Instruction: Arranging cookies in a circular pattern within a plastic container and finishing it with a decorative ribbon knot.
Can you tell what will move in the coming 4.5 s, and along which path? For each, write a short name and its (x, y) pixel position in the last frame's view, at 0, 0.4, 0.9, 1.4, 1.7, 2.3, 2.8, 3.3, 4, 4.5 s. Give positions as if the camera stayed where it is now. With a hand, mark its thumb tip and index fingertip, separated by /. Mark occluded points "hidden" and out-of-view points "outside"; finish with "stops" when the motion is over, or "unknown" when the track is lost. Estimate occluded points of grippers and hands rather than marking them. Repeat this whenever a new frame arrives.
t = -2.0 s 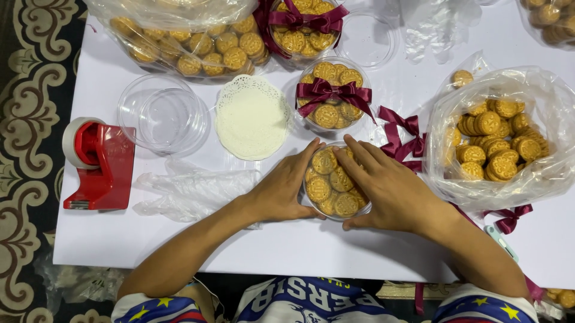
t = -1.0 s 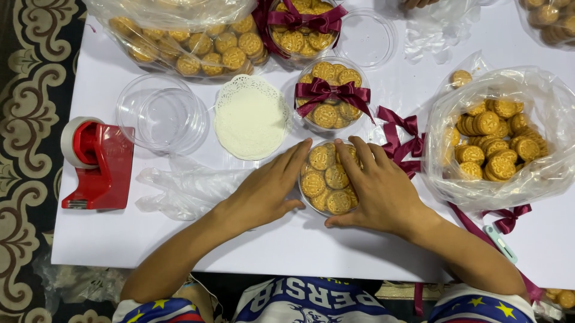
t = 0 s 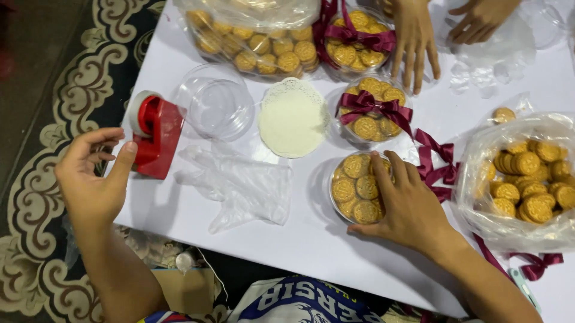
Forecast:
round clear lidded container of cookies: (362, 188) (361, 187) (360, 185) (358, 185) (359, 185) (358, 184) (356, 183) (367, 172) (374, 169) (374, 170)
piece of clear tape: hidden hidden hidden (125, 167) (126, 166) (129, 169) (222, 190) (365, 197) stops
left hand: (131, 147)/(117, 133) (129, 157)/(121, 144) (126, 157)/(126, 158) (125, 172)/(130, 171) (128, 172)/(132, 173) (135, 177)/(136, 177) (218, 200)/(226, 191) (342, 207)/(374, 191) (355, 203)/(357, 198) (353, 203)/(364, 186)
right hand: (348, 231)/(376, 152) (349, 229)/(374, 150) (347, 227)/(373, 148) (347, 228)/(372, 149) (347, 227)/(373, 149) (349, 228)/(372, 146) (351, 232)/(364, 149) (370, 209)/(366, 185) (367, 204)/(367, 206) (367, 124)/(426, 70)

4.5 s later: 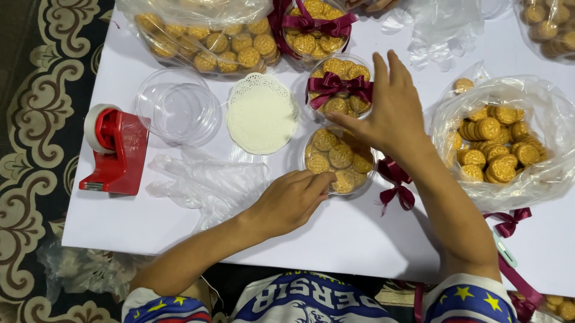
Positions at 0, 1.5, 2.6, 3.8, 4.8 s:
round clear lidded container of cookies: (340, 160) (339, 157) (336, 126) stops
piece of clear tape: (331, 188) (333, 185) (332, 165) stops
left hand: (324, 194)/(332, 177) (323, 192)/(339, 173) (320, 167)/(328, 157) (320, 163)/(320, 157) (315, 151)/(326, 149)
right hand: (329, 115)/(377, 56) (367, 202)/(349, 142) (337, 169)/(339, 164) (334, 163)/(340, 166) (346, 167)/(345, 163)

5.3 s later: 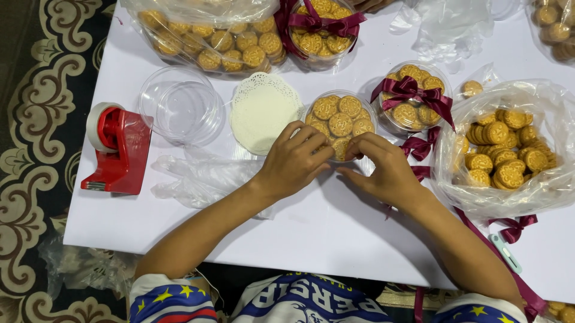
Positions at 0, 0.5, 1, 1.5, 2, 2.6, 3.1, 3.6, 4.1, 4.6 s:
round clear lidded container of cookies: (340, 126) (339, 129) (340, 145) (340, 144) (337, 146) (333, 145) (334, 145) (328, 140) (331, 138) (336, 136)
piece of clear tape: hidden hidden hidden hidden hidden (97, 177) (97, 189) (152, 203) (328, 181) (336, 179)
left hand: (327, 162)/(332, 150) (323, 162)/(331, 157) (321, 175)/(330, 161) (302, 184)/(296, 176) (92, 142)/(86, 139) (91, 175)/(91, 179) (101, 196)/(103, 198) (153, 211)/(150, 200) (314, 186)/(322, 184) (319, 180)/(337, 165)
right hand: (341, 169)/(349, 161) (349, 168)/(341, 159) (351, 188)/(349, 150) (344, 181)/(344, 149) (342, 185)/(341, 150) (338, 185)/(340, 149) (340, 184)/(342, 148) (347, 176)/(334, 144) (344, 189)/(339, 169) (342, 185)/(343, 183)

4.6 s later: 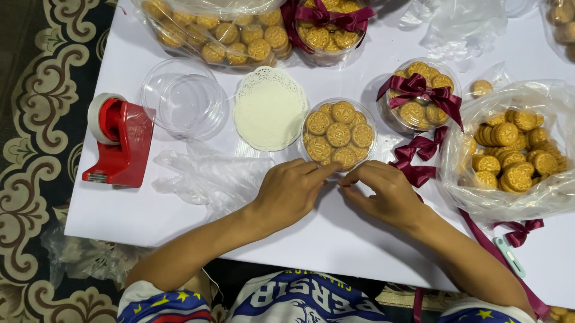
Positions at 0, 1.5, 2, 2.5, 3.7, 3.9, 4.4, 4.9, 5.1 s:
left hand: (321, 179)/(339, 165) (317, 171)/(333, 160) (325, 161)/(328, 161) (327, 160)/(328, 160) (335, 171)/(340, 165) (336, 177)/(341, 163) (127, 158)/(125, 146) (96, 166)/(101, 161) (99, 166)/(101, 167)
right hand: (344, 184)/(345, 182) (346, 175)/(354, 189) (353, 173)/(364, 180) (337, 167)/(337, 159) (376, 158)/(370, 153) (339, 185)/(342, 172) (334, 178)/(334, 171) stops

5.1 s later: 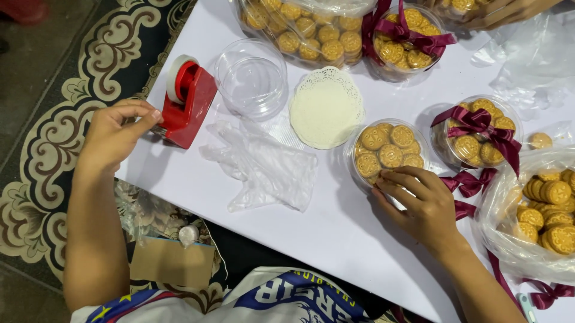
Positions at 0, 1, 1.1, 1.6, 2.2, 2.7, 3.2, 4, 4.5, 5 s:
round clear lidded container of cookies: (389, 154) (390, 156) (392, 154) (398, 152) (401, 152) (395, 156) (395, 156) (402, 157) stops
piece of clear tape: (161, 118) (208, 172) (246, 180) (379, 195) (379, 196) (387, 194) (386, 193) hidden hidden hidden
left hand: (157, 118)/(159, 119) (206, 175)/(208, 175) (243, 184)/(248, 182) (368, 200)/(371, 202) (363, 201)/(384, 174) (365, 185)/(394, 171) (362, 183)/(392, 174) (397, 189)/(405, 184) (400, 187)/(392, 185) (392, 186)/(391, 187)
right hand: (378, 189)/(381, 182) (384, 185)/(381, 187) (388, 184)/(384, 185) (384, 210)/(387, 193) (387, 208)/(388, 208) (394, 196)/(399, 205) (395, 197)/(400, 207) (402, 202)/(410, 205) (403, 198)/(410, 203) (395, 194)/(406, 174)

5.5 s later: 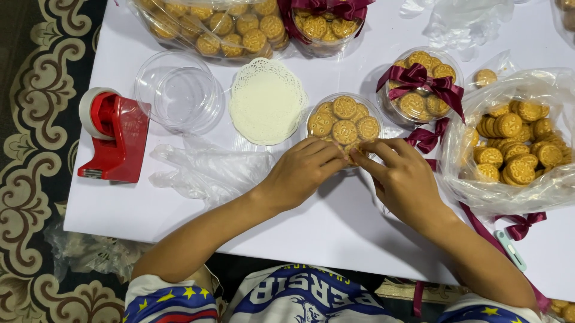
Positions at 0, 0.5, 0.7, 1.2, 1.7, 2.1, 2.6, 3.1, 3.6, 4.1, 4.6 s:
piece of clear tape: hidden hidden hidden hidden (102, 154) (93, 170) (108, 183) (222, 185) (346, 171) (344, 173) (347, 167)
left hand: (337, 164)/(343, 163) (322, 160)/(332, 159) (296, 164)/(299, 164) (57, 151)/(59, 149) (98, 156)/(99, 156) (88, 175)/(89, 176) (105, 188)/(104, 187) (215, 193)/(219, 186) (321, 191)/(357, 147) (330, 171)/(356, 141) (322, 166)/(350, 145)
right hand: (364, 162)/(355, 157) (367, 159)/(358, 155) (376, 149)/(367, 147) (390, 160)/(366, 138) (386, 159)/(364, 140) (387, 159)/(366, 138) (388, 157)/(368, 138) (373, 160)/(366, 142) (367, 176)/(363, 155) (351, 178)/(357, 178) (355, 170)/(358, 176)

